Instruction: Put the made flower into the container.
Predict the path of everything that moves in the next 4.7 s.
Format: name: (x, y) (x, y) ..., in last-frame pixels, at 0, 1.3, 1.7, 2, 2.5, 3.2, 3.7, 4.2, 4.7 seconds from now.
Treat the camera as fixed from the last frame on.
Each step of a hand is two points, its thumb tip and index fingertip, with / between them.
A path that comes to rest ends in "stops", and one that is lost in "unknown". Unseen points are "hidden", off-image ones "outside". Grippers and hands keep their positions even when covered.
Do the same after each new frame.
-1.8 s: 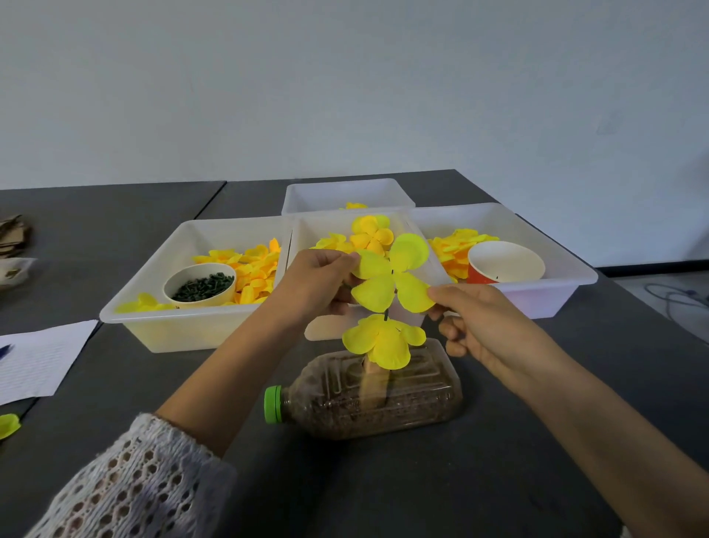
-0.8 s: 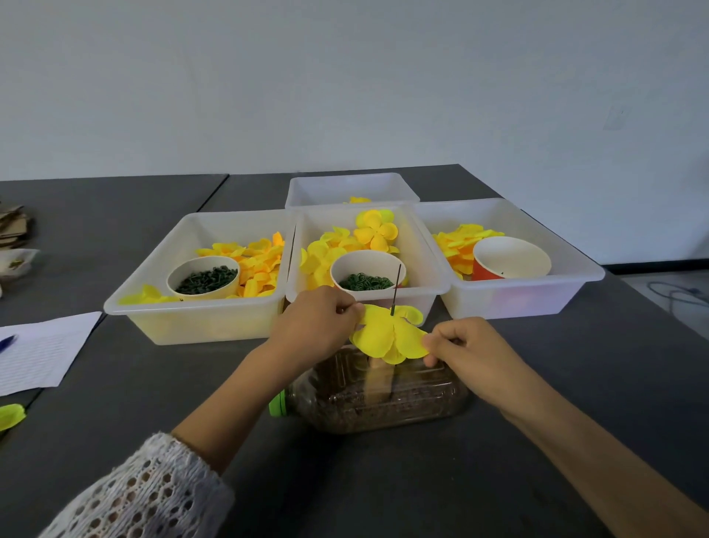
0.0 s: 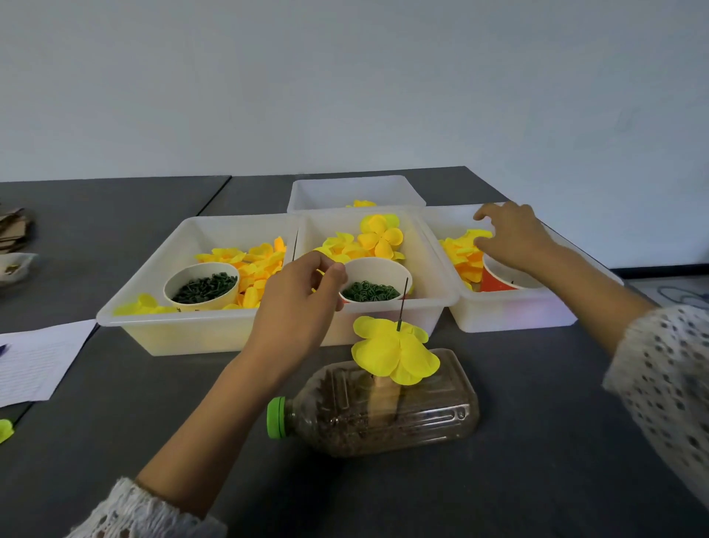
yellow pointed petal layer: hidden (518, 225) (403, 222) (365, 245) (400, 276) (426, 277) (407, 286) (408, 282) (397, 337)
left hand: (337, 265)/(344, 285) (354, 266)/(367, 284) (389, 231)/(415, 257) (371, 257)/(382, 267) (397, 282)/(380, 259) (381, 279)/(385, 322) (359, 275)/(354, 314) (361, 272)/(358, 309) (360, 327)/(339, 361)
right hand: (477, 242)/(476, 218) (523, 182)/(527, 188) (433, 238)/(439, 250) (374, 305)/(377, 285) (394, 218)/(389, 235) (450, 252)/(460, 253) (435, 279)/(445, 283) (435, 273)/(450, 278) (421, 326)/(428, 329)

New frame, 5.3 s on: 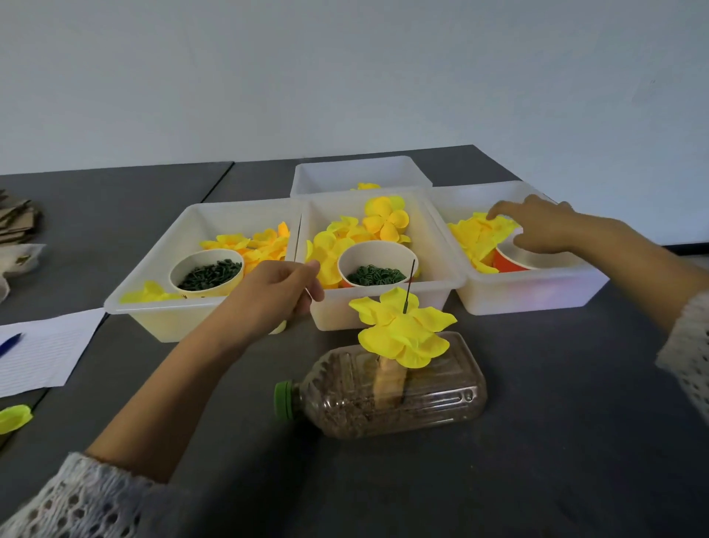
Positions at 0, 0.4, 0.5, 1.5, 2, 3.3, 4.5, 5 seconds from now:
yellow pointed petal layer: (487, 231) (493, 171) (482, 156) (402, 253) (409, 250) (407, 291) (404, 317) (404, 317)
left hand: (314, 257)/(319, 300) (316, 257)/(325, 290) (323, 251)/(333, 282) (346, 237)/(368, 296) (356, 263)/(378, 307) (360, 298)/(377, 349) (306, 276)/(313, 338) (313, 269)/(315, 320)
right hand: (517, 237)/(492, 220) (517, 170)/(529, 185) (510, 155)/(521, 178) (461, 242)/(429, 219) (455, 225)/(454, 267) (434, 259)/(440, 291) (467, 257)/(469, 249) (487, 211)/(504, 214)

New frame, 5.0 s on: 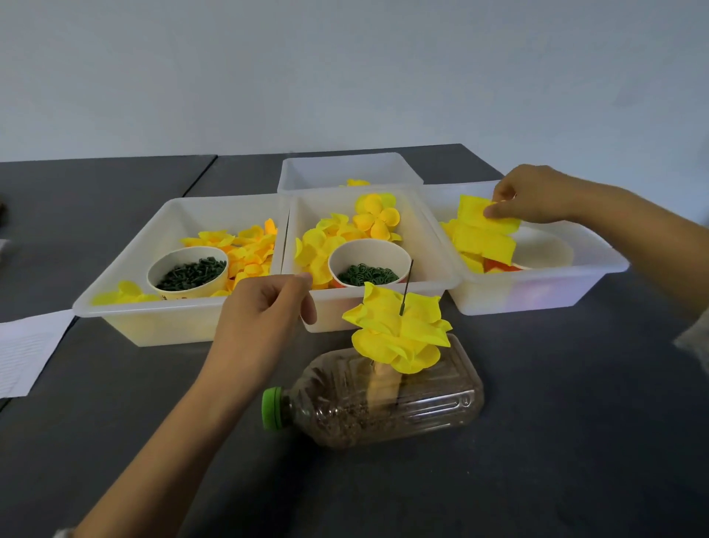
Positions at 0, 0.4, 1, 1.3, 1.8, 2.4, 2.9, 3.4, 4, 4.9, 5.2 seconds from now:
yellow pointed petal layer: (484, 231) (476, 217) (414, 261) (431, 231) (371, 210) (396, 256) (407, 280) (405, 275) (399, 257) (418, 261) (408, 263)
yellow pointed petal layer: hidden hidden hidden (414, 154) (475, 230) hidden hidden hidden hidden hidden hidden
left hand: (304, 269)/(307, 323) (342, 265)/(356, 291) (384, 273)/(390, 305) (406, 248)/(416, 265) (343, 228)/(360, 238) (342, 266)/(374, 225) (347, 269)/(370, 309) (355, 265)/(371, 309) (350, 250)/(361, 302) (379, 272)/(386, 327) (371, 275)/(376, 326)
right hand: (482, 210)/(498, 213) (488, 190)/(512, 213) (425, 225)/(431, 255) (441, 178)/(437, 176) (488, 184)/(514, 191) (423, 242)/(439, 273) (425, 256)/(448, 285) (425, 262)/(437, 290) (426, 246)/(435, 268) (434, 224)/(437, 252) (421, 227)/(415, 256)

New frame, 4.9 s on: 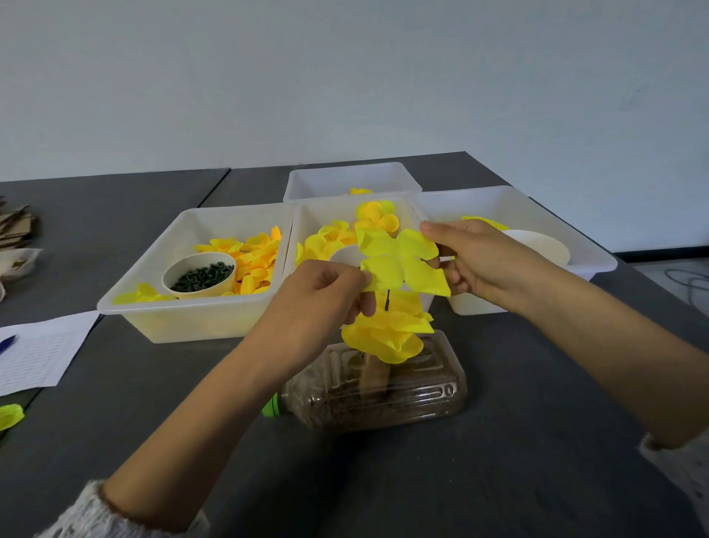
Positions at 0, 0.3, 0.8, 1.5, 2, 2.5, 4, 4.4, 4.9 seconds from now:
yellow pointed petal layer: (400, 260) (392, 261) (393, 264) (393, 272) (388, 307) (387, 314) (389, 314) (389, 310) (392, 307)
left hand: (362, 269)/(367, 317) (356, 272)/(358, 316) (349, 263)/(353, 307) (354, 262)/(354, 302) (346, 302)/(335, 343) (351, 323)/(344, 360) (379, 368)/(405, 307) (389, 352)/(407, 304) (409, 334)/(413, 329)
right hand: (417, 226)/(420, 251) (406, 230)/(402, 257) (421, 242)/(438, 266) (417, 266)/(431, 289) (416, 282)/(440, 310) (406, 304)/(418, 329) (508, 268)/(508, 265) (508, 257)/(513, 266) (516, 249)/(519, 254)

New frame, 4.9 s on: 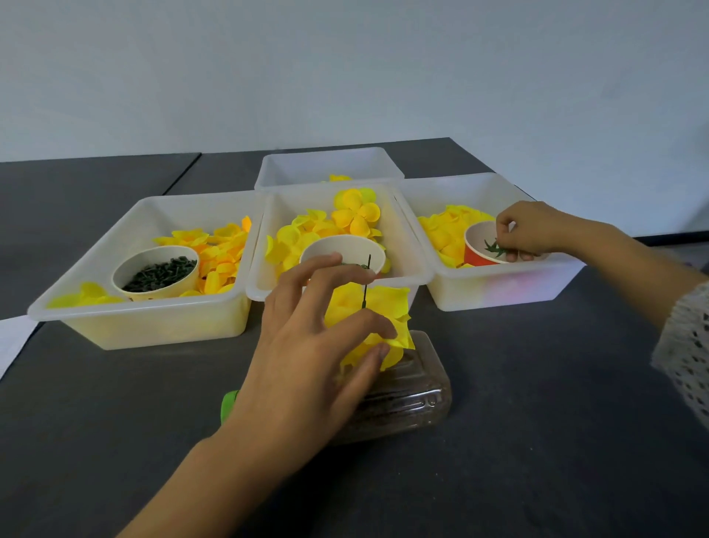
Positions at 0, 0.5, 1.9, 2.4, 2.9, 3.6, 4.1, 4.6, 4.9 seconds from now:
small green plastic calyx: (495, 247) (494, 235) (404, 225) (464, 344) hidden hidden hidden (455, 344) (455, 321)
left hand: (386, 343)/(392, 337) (378, 356)/(381, 351) (370, 356)/(380, 321) (373, 352)/(374, 340) (368, 355)/(369, 345) (367, 358)/(367, 348) (367, 359)/(370, 347) (353, 353)/(356, 351) (346, 354)/(352, 351)
right hand: (502, 241)/(505, 246) (493, 234)/(496, 234) (416, 219)/(412, 223) (449, 316)/(452, 335) (396, 351)/(393, 376) (410, 325)/(415, 349) (395, 324)/(413, 358) (398, 337)/(401, 360) (403, 319)/(416, 346)

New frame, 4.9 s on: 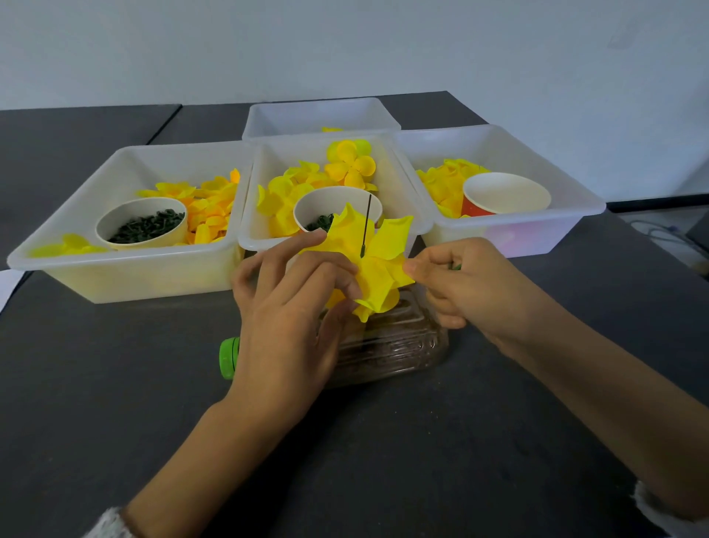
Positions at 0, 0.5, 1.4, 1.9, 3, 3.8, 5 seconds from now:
small green plastic calyx: (455, 266) (451, 265) hidden hidden hidden hidden (450, 307)
left hand: (345, 298)/(352, 293) (356, 294)/(358, 285) (406, 296)/(440, 331) (410, 293)/(436, 277) (408, 288)/(432, 277) (401, 280)/(437, 263) (356, 332)/(387, 247)
right hand: (403, 265)/(415, 293) (400, 273)/(409, 296) (390, 229)/(409, 252) (380, 215)/(395, 237) (351, 206)/(365, 225) (336, 204)/(350, 218) (425, 291)/(416, 312)

